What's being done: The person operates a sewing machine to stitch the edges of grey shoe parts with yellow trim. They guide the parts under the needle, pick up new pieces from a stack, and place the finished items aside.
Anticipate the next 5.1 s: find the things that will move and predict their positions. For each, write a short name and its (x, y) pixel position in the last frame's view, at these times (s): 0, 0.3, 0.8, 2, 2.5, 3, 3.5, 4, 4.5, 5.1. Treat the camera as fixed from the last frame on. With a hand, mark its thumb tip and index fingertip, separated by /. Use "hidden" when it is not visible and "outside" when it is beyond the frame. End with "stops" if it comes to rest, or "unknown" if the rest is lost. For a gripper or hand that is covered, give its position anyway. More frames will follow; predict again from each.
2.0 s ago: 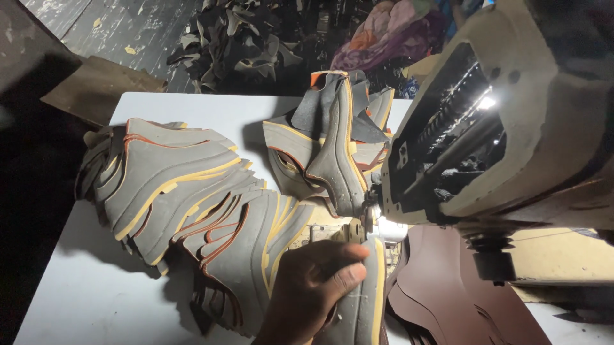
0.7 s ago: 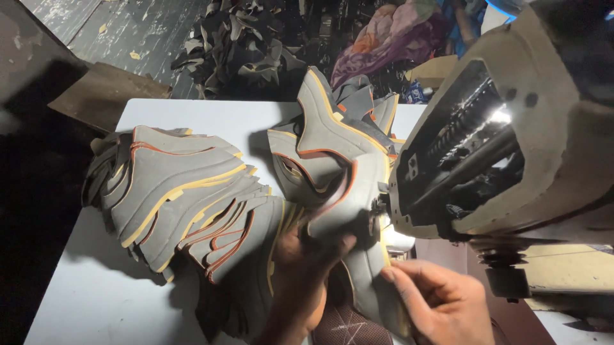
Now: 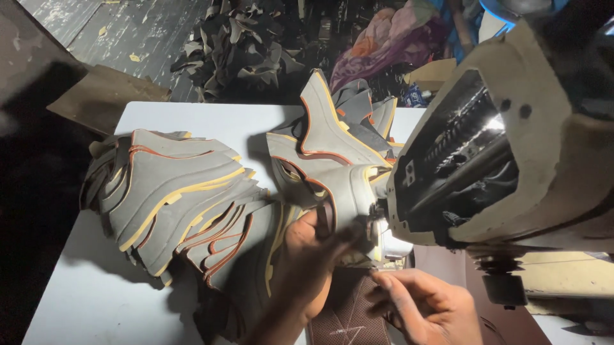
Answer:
grey shoe part with yellow trim: (251, 261) (251, 261) (267, 266) (354, 302) (359, 308) (351, 284) (354, 226) (353, 204) (340, 158) (316, 136)
grey shoe part with yellow trim: hidden hidden hidden (253, 266) (253, 266) (253, 266) (253, 266) (253, 266) (253, 266) (272, 248)
brown lining piece: (439, 264) (438, 291) (436, 309) hidden hidden hidden hidden hidden hidden hidden
left hand: (359, 226)/(359, 209) (356, 230)/(354, 227) (262, 282)/(247, 245) (339, 284)/(345, 271) (353, 273)/(354, 255) (352, 241)/(352, 211) (351, 274)/(349, 247) (354, 264)/(356, 253) (358, 221)/(359, 210) (283, 278)/(266, 247)
right hand: (390, 284)/(381, 279) (460, 312)/(486, 298) (470, 310)/(471, 294) unknown

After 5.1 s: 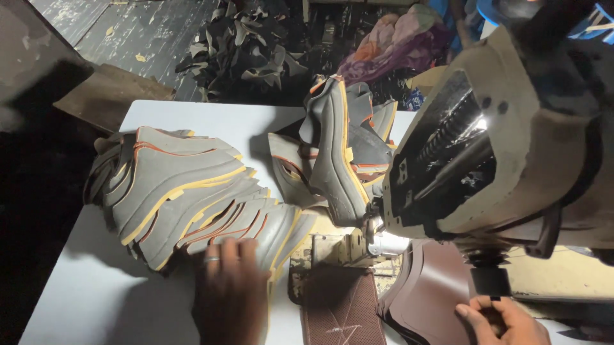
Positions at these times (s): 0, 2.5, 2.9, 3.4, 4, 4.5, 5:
grey shoe part with yellow trim: (269, 244) (344, 271) (346, 225) (344, 210) (335, 180) (342, 188) (342, 188)
grey shoe part with yellow trim: hidden (236, 267) (236, 267) (236, 267) (236, 267) (259, 257) (268, 267)
brown lining piece: hidden (422, 279) (422, 279) (422, 279) (422, 279) (451, 305) (391, 320)
left hand: (280, 274)/(263, 243) (344, 277)/(344, 245) (344, 274)/(342, 247) (342, 277)/(337, 263) (345, 208)/(348, 196) (279, 276)/(261, 255) (272, 274)/(257, 256)

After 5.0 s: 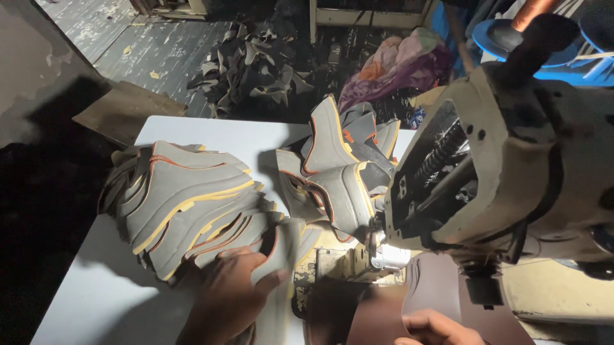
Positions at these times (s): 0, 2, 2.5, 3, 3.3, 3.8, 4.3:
grey shoe part with yellow trim: (276, 266) (357, 299) (349, 301) (346, 278) (346, 244) (345, 214) (339, 175)
left hand: (279, 276)/(265, 260) (348, 297)/(352, 271) (347, 282)/(352, 266) (348, 251)/(344, 219) (346, 294)/(344, 272) (348, 275)/(350, 262) (352, 233)/(356, 229)

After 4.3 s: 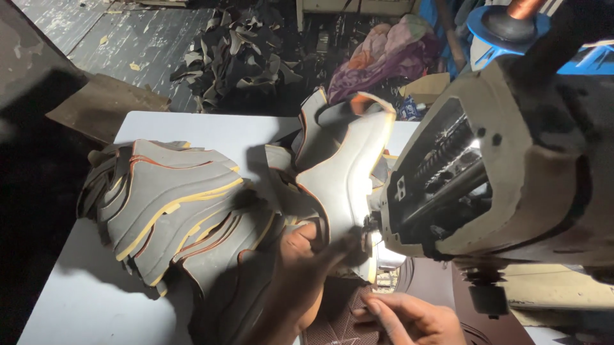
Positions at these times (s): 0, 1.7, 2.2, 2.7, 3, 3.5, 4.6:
grey shoe part with yellow trim: (341, 177) (359, 189) (359, 189) (359, 189) (359, 189) (359, 189) hidden
grey shoe part with yellow trim: (253, 280) (358, 338) (351, 338) (348, 309) (349, 274) (347, 227) (325, 176)
left hand: (352, 237)/(356, 232) (348, 299)/(350, 283) (357, 282)/(354, 267) (348, 279)/(345, 243) (349, 313)/(343, 282) (349, 281)/(347, 266) (245, 270)/(234, 245)

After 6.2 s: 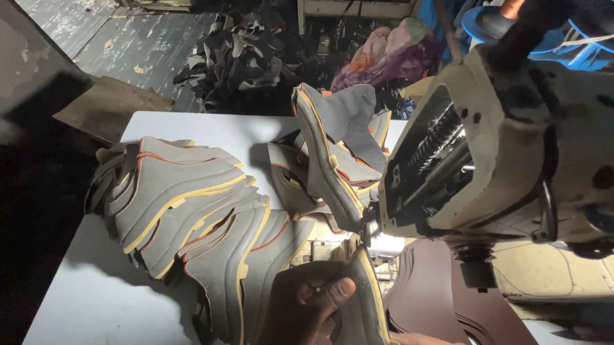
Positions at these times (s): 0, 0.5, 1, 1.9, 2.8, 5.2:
grey shoe part with yellow trim: (359, 302) (352, 296) (352, 265) (340, 205) (330, 161) (330, 161)
left hand: (351, 285)/(362, 276) (351, 268)/(355, 255) (347, 278)/(348, 250) (347, 276)/(342, 267) (288, 259)/(284, 250) (343, 272)/(346, 244)

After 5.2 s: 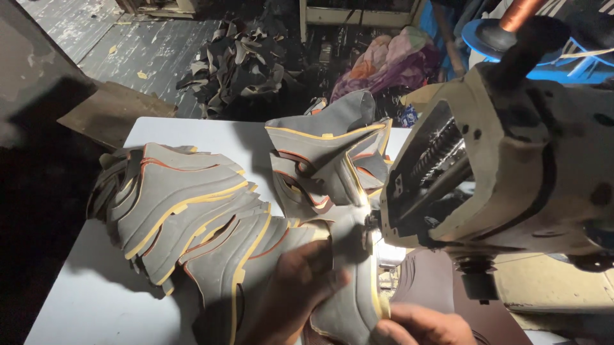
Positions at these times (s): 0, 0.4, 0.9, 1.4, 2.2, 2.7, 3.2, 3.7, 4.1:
grey shoe part with yellow trim: (351, 283) (347, 240) (347, 204) (340, 169) (357, 176) stops
brown lining piece: (430, 283) (430, 283) (430, 283) (430, 283) (430, 283) (430, 283) (430, 283) (430, 283) outside
left hand: (347, 274)/(350, 247) (343, 271)/(342, 249) (349, 287)/(343, 274) (358, 231)/(359, 225) (326, 271)/(329, 261) (303, 270)/(309, 263) (278, 270)/(280, 262) outside/(399, 331) outside/(455, 341)
right hand: (385, 323)/(385, 311) (385, 290)/(379, 279) (376, 300)/(372, 296) (383, 278)/(373, 280) outside outside outside outside/(515, 299) (511, 344)/(521, 292)

